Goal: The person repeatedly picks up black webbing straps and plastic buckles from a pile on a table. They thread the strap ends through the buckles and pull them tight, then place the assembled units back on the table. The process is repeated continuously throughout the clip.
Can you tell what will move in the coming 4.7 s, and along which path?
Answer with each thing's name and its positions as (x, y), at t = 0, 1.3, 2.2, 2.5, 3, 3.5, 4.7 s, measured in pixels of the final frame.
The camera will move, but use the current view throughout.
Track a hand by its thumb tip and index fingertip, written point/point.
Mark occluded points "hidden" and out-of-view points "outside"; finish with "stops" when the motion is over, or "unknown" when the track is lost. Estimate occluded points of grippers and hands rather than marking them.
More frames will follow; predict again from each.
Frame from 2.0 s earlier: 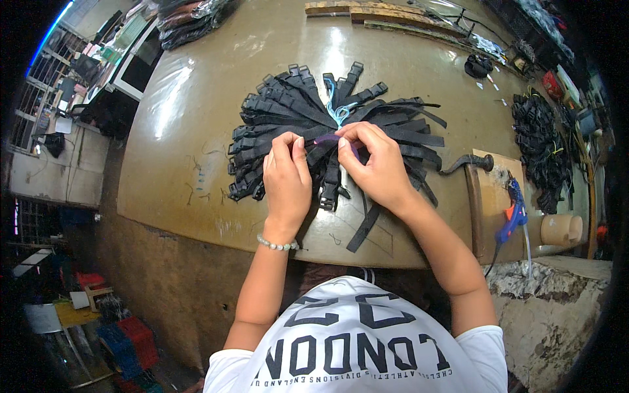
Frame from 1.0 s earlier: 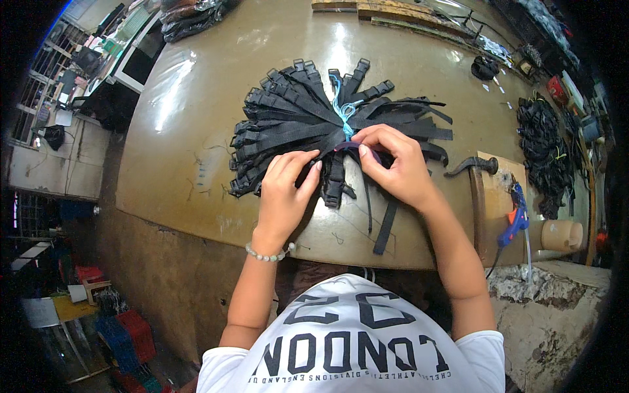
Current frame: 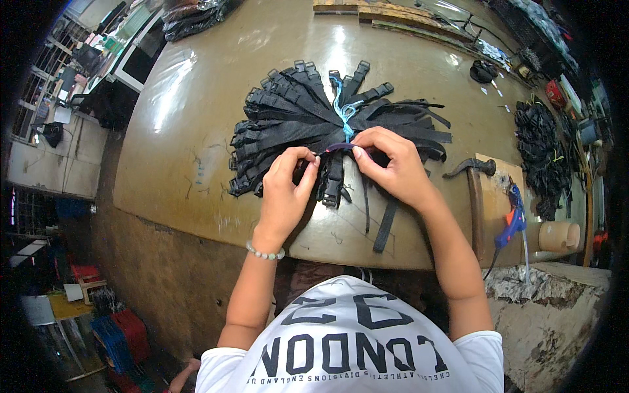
purple hand tool: (345, 146) (354, 157) (332, 155) (335, 162) (342, 184) (343, 184) (331, 167)
tied bundle of black buckle straps: (334, 127) (336, 129) (328, 137) stops
left hand: (315, 162)/(307, 154) (325, 169)/(323, 165) (314, 202)/(311, 192) (313, 207)/(311, 197) (322, 216)/(319, 205) (325, 217)/(322, 206) (290, 187)/(288, 181)
right hand: (356, 155)/(359, 147) (361, 163)/(365, 159) (341, 162)/(340, 159) (341, 170)/(344, 165) (345, 190)/(342, 176) (349, 191)/(352, 184) (339, 178)/(345, 172)

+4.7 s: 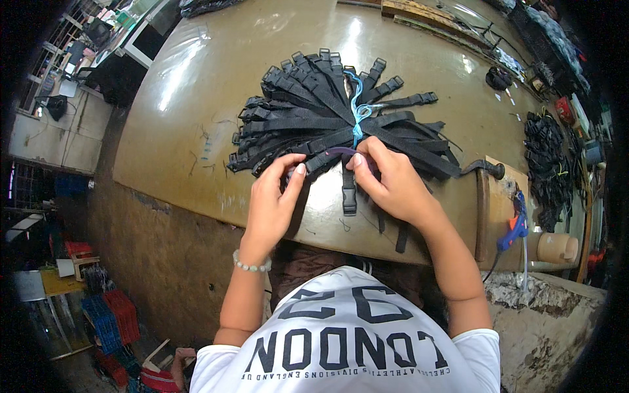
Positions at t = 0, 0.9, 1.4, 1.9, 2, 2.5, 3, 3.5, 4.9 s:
purple hand tool: (346, 151) (355, 168) (355, 168) (359, 171) (358, 172) (373, 161) (347, 142) (347, 143) (359, 137)
left hand: (302, 169)/(299, 163) (343, 203)/(325, 174) (337, 202)/(333, 187) (340, 197)/(329, 166) (341, 198)/(329, 165) (331, 181)/(325, 161) (324, 175)/(326, 157) (330, 174)/(323, 166) (339, 228)/(330, 223)
right hand: (354, 163)/(359, 158) (357, 176)/(355, 165) (358, 174)/(361, 167) (360, 181)/(369, 175) (359, 181)/(369, 175) (376, 143)/(377, 150) (357, 151)/(357, 152) (355, 152)/(355, 153) (362, 145)/(361, 153)

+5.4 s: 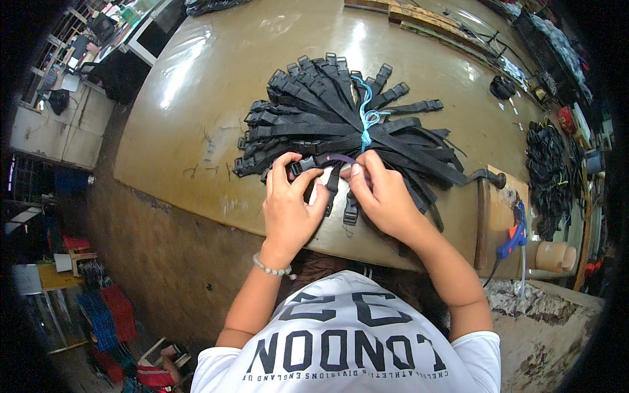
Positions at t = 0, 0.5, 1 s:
purple hand tool: (347, 159) (358, 173) (368, 173)
left hand: (318, 185)/(317, 174) (341, 193)/(321, 171) (335, 187)/(324, 178)
right hand: (352, 171)/(356, 168) (363, 180)/(364, 168) (370, 185)/(377, 182)

